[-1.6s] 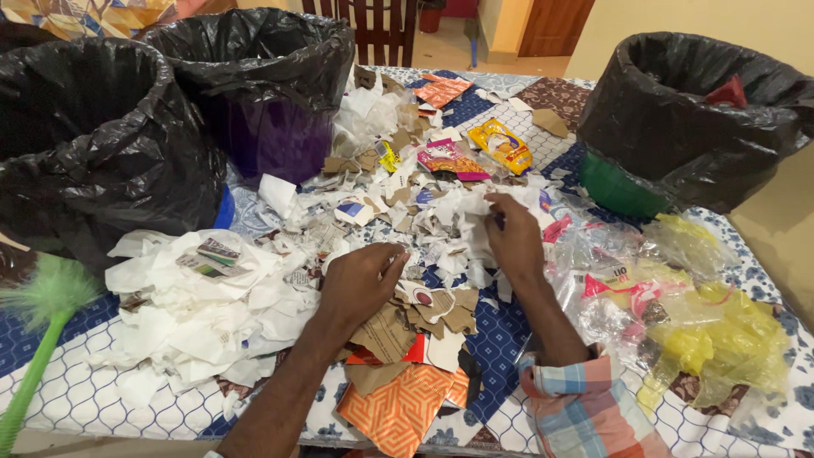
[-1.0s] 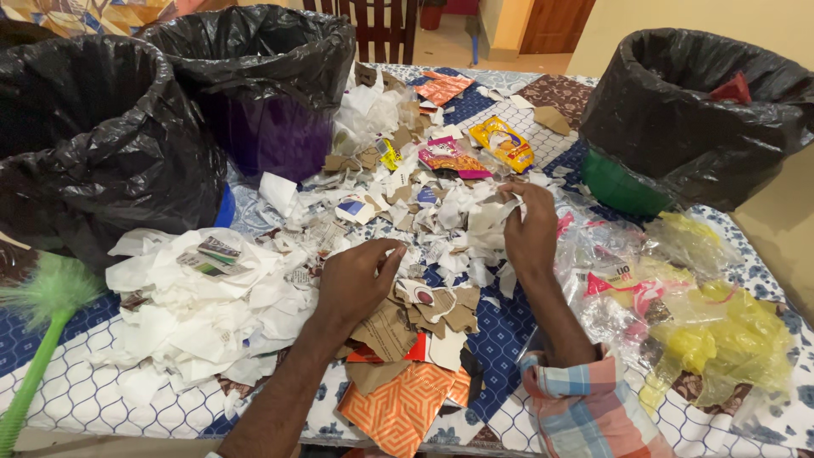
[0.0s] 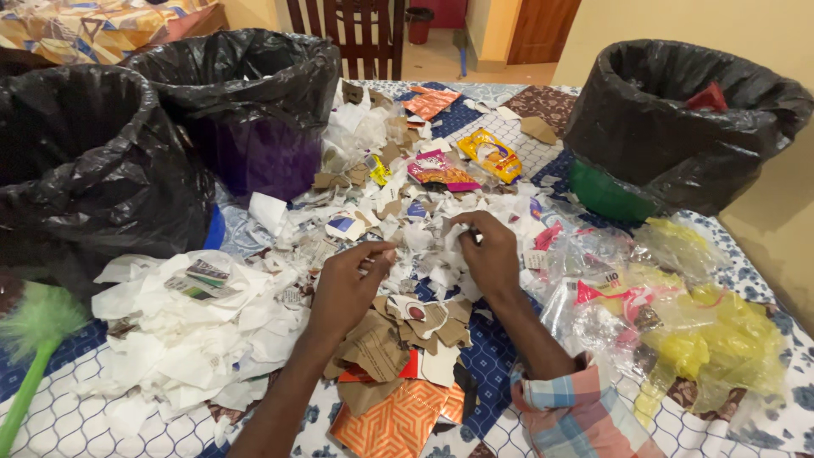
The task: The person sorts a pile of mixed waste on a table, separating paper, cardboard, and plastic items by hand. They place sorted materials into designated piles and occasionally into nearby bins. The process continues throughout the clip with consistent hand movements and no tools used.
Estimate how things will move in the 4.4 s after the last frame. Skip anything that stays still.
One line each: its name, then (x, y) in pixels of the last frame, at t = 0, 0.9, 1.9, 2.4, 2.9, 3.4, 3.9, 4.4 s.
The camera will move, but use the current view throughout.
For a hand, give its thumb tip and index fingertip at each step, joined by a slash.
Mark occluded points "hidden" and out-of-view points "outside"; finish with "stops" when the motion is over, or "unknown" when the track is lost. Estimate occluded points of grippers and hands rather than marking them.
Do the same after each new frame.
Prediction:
bunch of white paper scraps: (455, 239) (404, 252) (420, 256) (409, 241) (410, 247) (368, 249) (171, 279) hidden
left hand: (395, 255)/(394, 246) (398, 254)/(399, 247) (393, 261)/(391, 254) (403, 255)/(399, 231) (400, 259)/(408, 249) (372, 256)/(371, 239) (203, 316)/(202, 287) (298, 285)/(288, 258)
right hand: (464, 234)/(456, 220) (415, 262)/(408, 244) (428, 247)/(425, 231) (425, 246)/(424, 235) (416, 263)/(416, 225) (450, 230)/(458, 201) (458, 226)/(457, 214) (404, 294)/(398, 286)

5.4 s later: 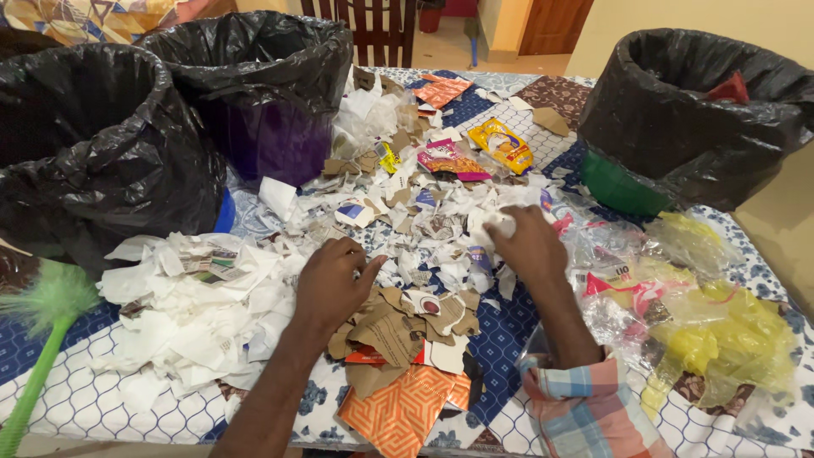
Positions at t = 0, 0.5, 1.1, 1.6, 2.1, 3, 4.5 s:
bunch of white paper scraps: (490, 225) (492, 224) (462, 238) (450, 250) (439, 256) (428, 237) (184, 261)
left hand: (381, 261)/(361, 271) (381, 262)/(371, 267) (379, 260)/(372, 262) (380, 259)/(372, 263) (381, 259)/(373, 263) (422, 244)/(424, 216) (184, 292)/(187, 260)
right hand: (489, 229)/(503, 212) (492, 217)/(499, 195) (466, 232)/(463, 213) (461, 248)/(450, 237) (441, 259)/(437, 242) (437, 248)/(435, 218) (528, 201)/(541, 181)

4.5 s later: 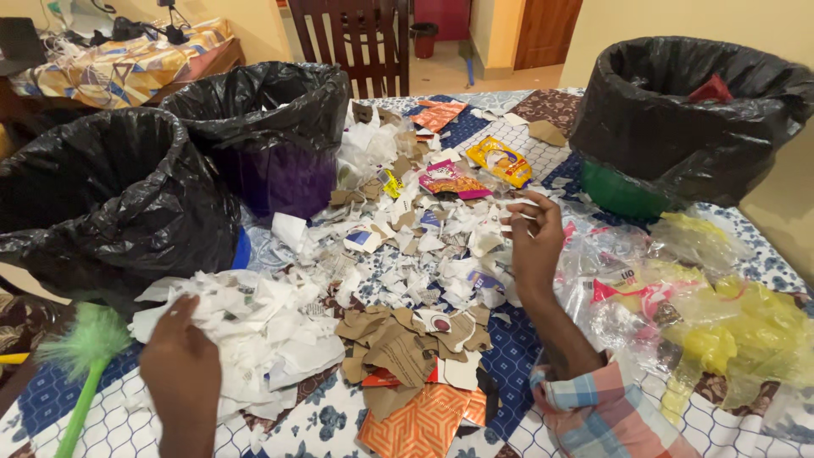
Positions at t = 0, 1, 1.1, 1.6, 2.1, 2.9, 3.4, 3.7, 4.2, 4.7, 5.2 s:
white and blue carton scrap: (364, 238) (364, 238) (364, 238) (364, 238) (364, 238) (359, 232) (358, 244) (357, 263) (353, 265) (348, 266) (342, 268)
brown corrugated cardboard piece: hidden hidden hidden hidden hidden hidden hidden hidden (356, 239) (336, 225) (384, 296)
small cardboard scrap: hidden hidden hidden (501, 232) (485, 234) (460, 226) stops
left hand: (192, 327)/(194, 296) (337, 272)/(331, 252) (331, 270)/(330, 253) (331, 267)/(335, 242) (377, 265)/(371, 265) (337, 242)/(339, 232) (342, 250)/(336, 244) (341, 269)/(336, 256) (342, 239)/(346, 232) (333, 238)/(324, 229) (377, 304)/(367, 282)
right hand: (516, 216)/(527, 195) (480, 232)/(485, 206) (484, 227)/(489, 207) (491, 228)/(488, 221) (481, 232)/(474, 221) (462, 239)/(459, 216) (462, 240)/(459, 223) (462, 239)/(459, 223) (464, 239)/(461, 223) (466, 237)/(466, 218) (467, 231)/(470, 227)

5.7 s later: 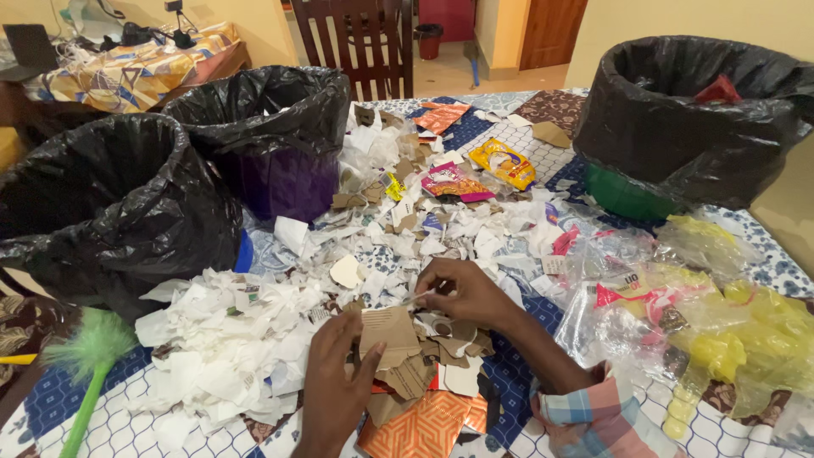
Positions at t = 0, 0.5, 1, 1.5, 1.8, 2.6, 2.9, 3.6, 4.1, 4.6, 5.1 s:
white and blue carton scrap: (347, 272) (346, 273) (338, 251) (344, 347) (344, 335) (357, 339) stops
brown corrugated cardboard piece: (389, 333) (377, 345) stops
bunch of crumpled white paper scraps: hidden hidden hidden hidden hidden (447, 272) (455, 257) (428, 272) (478, 253) (429, 274) (420, 256)
left hand: (378, 348)/(357, 318) (334, 288)/(343, 265) (320, 262)/(331, 247) (349, 352)/(332, 328) (358, 351)/(329, 321) (344, 347)/(339, 341) (344, 345)/(339, 343) (390, 278)/(385, 272) (383, 282)/(380, 275) stops
right hand: (421, 301)/(422, 295) (416, 296)/(418, 292) (420, 284)/(414, 270) (428, 276)/(420, 259) (436, 270)/(430, 252) (453, 271)/(446, 262) (471, 239)/(468, 225) (426, 289)/(425, 254) (489, 239)/(490, 215) (424, 291)/(426, 252) (430, 265)/(427, 251)

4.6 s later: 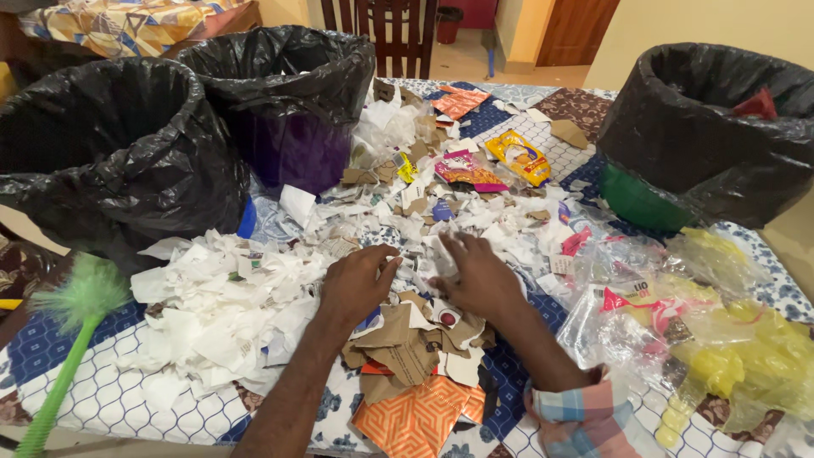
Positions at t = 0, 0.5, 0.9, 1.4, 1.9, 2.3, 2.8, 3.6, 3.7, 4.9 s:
bunch of crumpled white paper scraps: (444, 260) (437, 241) (435, 244) (438, 258) (433, 261) (450, 250) (430, 244) (453, 247) (454, 249) (429, 247)
left hand: (396, 261)/(394, 256) (396, 262)/(394, 256) (395, 261)/(393, 257) (392, 262)/(390, 257) (391, 259)/(391, 256) (393, 261)/(392, 257) (393, 261)/(392, 257) (392, 262)/(390, 260) (391, 263)/(391, 259) (423, 268)/(413, 227)
right hand: (438, 277)/(443, 237) (446, 250)/(444, 237) (451, 251)/(443, 241) (436, 279)/(437, 241) (447, 265)/(439, 256) (459, 241)/(453, 224) (439, 257)/(427, 243) (453, 242)/(458, 237) (457, 250)/(460, 241) (444, 254)/(442, 235)

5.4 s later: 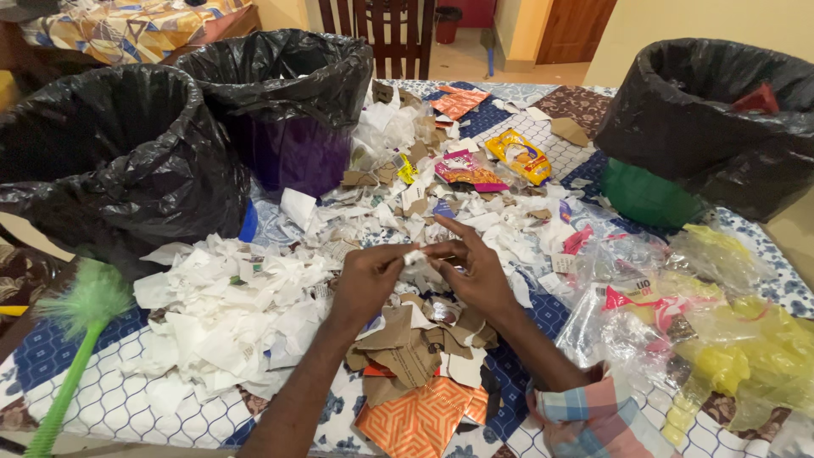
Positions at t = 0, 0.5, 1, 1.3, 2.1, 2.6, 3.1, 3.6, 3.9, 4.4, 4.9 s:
bunch of crumpled white paper scraps: (415, 261) (228, 257) hidden hidden hidden hidden hidden hidden hidden hidden hidden
white-faced cardboard piece: hidden hidden hidden (483, 258) (481, 222) (453, 229) (412, 272) (406, 327) stops
left hand: (405, 261)/(415, 242) (254, 289)/(265, 259) (363, 336)/(342, 276) (412, 453)/(405, 334) (420, 328)/(412, 275) (415, 263)/(409, 236) (400, 261)/(405, 253) (418, 285)/(419, 275) (417, 283)/(414, 280) (412, 284)/(409, 281) (409, 283)/(406, 280)
right hand: (436, 263)/(439, 219) (492, 221)/(501, 195) (526, 216)/(535, 194) (483, 272)/(483, 245) (504, 228)/(507, 217) (475, 237)/(471, 221) (458, 242)/(454, 245) (461, 244)/(460, 233) (456, 261)/(432, 249) (427, 253)/(427, 205) (449, 234)/(449, 206)

